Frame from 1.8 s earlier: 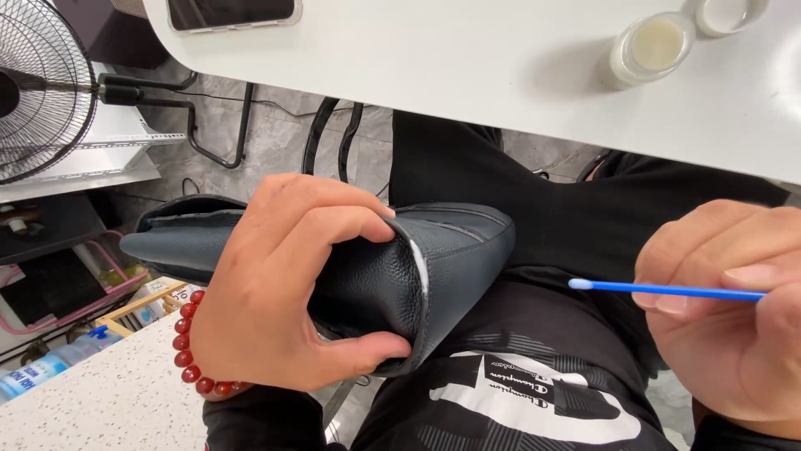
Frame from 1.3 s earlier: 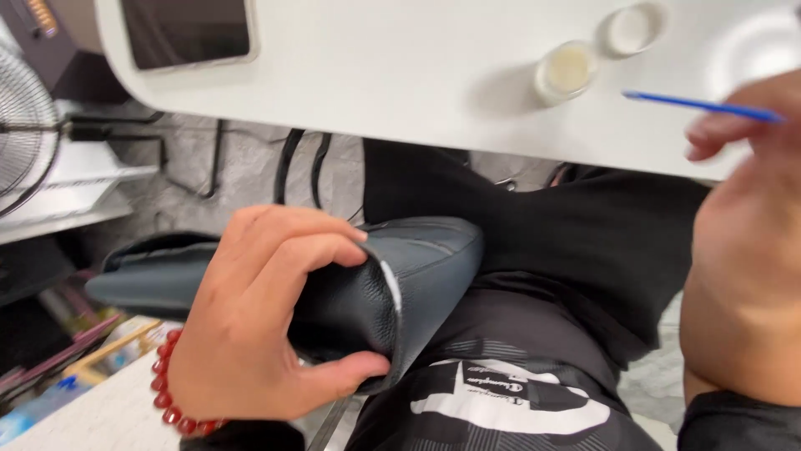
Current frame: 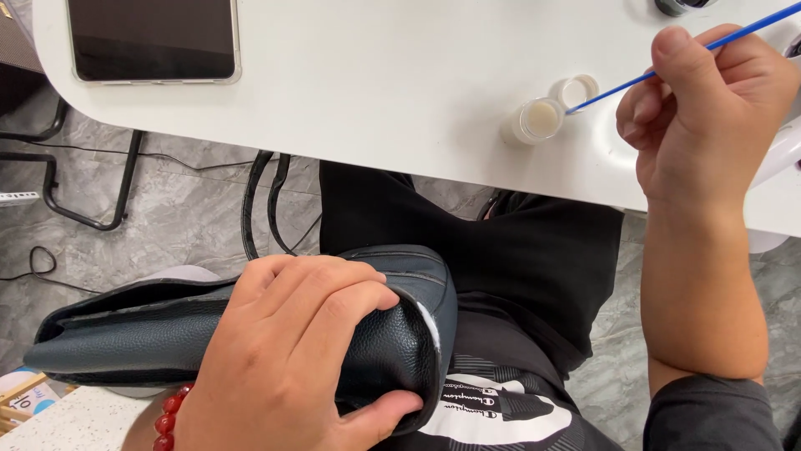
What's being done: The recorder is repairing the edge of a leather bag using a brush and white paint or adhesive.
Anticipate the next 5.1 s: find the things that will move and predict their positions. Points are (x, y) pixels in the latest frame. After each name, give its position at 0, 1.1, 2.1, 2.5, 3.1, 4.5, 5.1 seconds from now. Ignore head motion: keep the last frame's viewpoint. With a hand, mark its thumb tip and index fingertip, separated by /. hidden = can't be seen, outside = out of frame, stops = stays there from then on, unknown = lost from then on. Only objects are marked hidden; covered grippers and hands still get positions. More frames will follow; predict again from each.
dark leather bag: (232, 332) (214, 335) (215, 335) (216, 335) (220, 337) stops
thin blue brush: (695, 54) (591, 336) (600, 346) (600, 350) (610, 355) (600, 365) (606, 364)
left hand: (407, 407)/(382, 301) (414, 411)/(383, 308) (415, 416)/(383, 306) (411, 415)/(381, 304) (415, 420)/(389, 305) stops
right hand: (672, 44)/(672, 94) (588, 324)/(580, 314) (608, 334)/(598, 321) (616, 346)/(605, 325) (629, 346)/(613, 333) (600, 353)/(597, 343) (609, 349)/(604, 343)

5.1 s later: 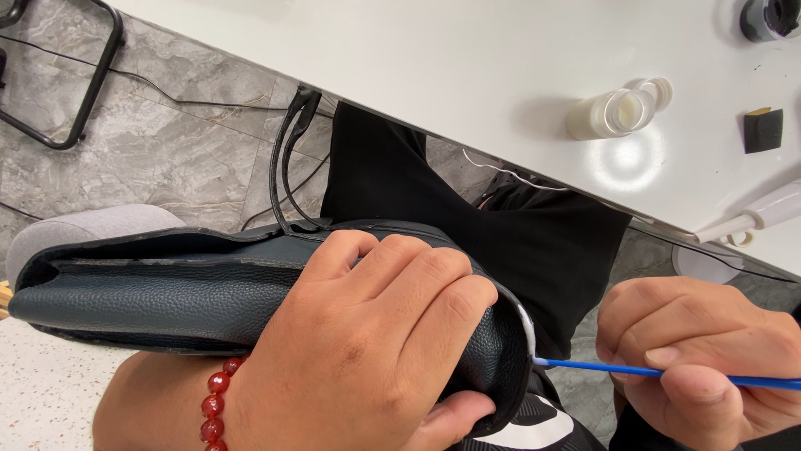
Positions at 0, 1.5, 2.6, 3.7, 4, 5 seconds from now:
thin blue brush: (676, 375) (705, 385) (707, 404) (702, 399) (709, 403) (717, 392)
left hand: (474, 421)/(482, 294) (469, 391)/(453, 328) (462, 331)/(445, 325) stops
right hand: (687, 361)/(669, 353) (760, 390)/(728, 365) (761, 412)/(732, 388) (723, 394)/(728, 385) (695, 383)/(728, 390) (696, 373)/(721, 378)

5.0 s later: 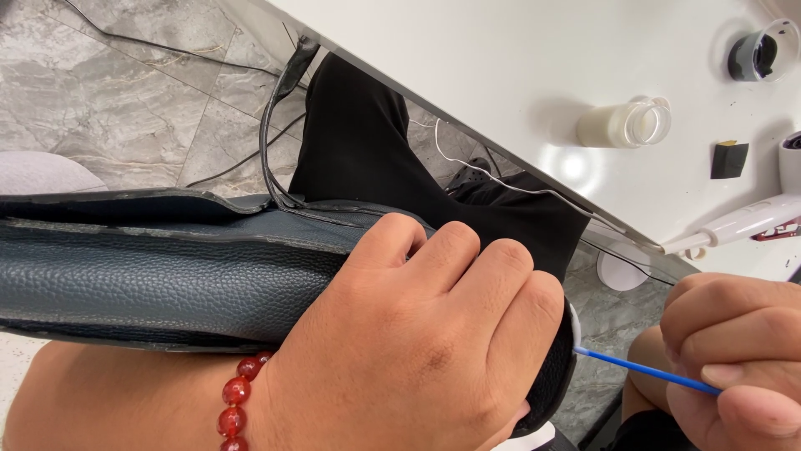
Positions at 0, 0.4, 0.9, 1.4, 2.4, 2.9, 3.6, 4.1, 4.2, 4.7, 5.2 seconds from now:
right hand: (671, 366)/(706, 371) (667, 354)/(712, 363) (668, 354)/(710, 362) (669, 352)/(711, 363) (662, 353)/(707, 367) (667, 357)/(685, 360) (713, 382)/(704, 373) (709, 375)/(712, 372) (664, 363)/(702, 373) (650, 363)/(706, 381) (699, 379)/(717, 372)

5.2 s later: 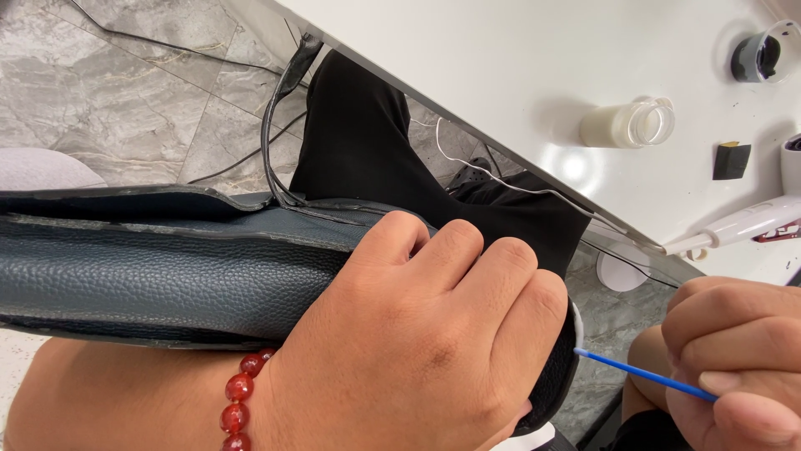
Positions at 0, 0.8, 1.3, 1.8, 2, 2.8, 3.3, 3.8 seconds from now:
dark leather bag: (263, 279) (261, 279) (262, 287) (325, 311) (510, 351) (551, 380) (317, 286) (283, 279)
thin blue brush: (695, 391) (694, 387) (696, 388) (730, 319) (683, 306) (680, 330) (643, 320) (647, 308)
left hand: (517, 315)/(496, 319) (519, 314)/(498, 318) (517, 323)/(500, 323) (507, 419)/(549, 307) (521, 408)/(571, 305) outside/(576, 350) (514, 446)/(535, 312) (491, 422)/(533, 296)
right hand: (702, 380)/(720, 372) (670, 359)/(716, 370) (685, 370)/(718, 369) (793, 301)/(734, 335) (739, 300)/(702, 303) (697, 326)/(664, 326) (666, 326)/(622, 304) (645, 317)/(610, 296)

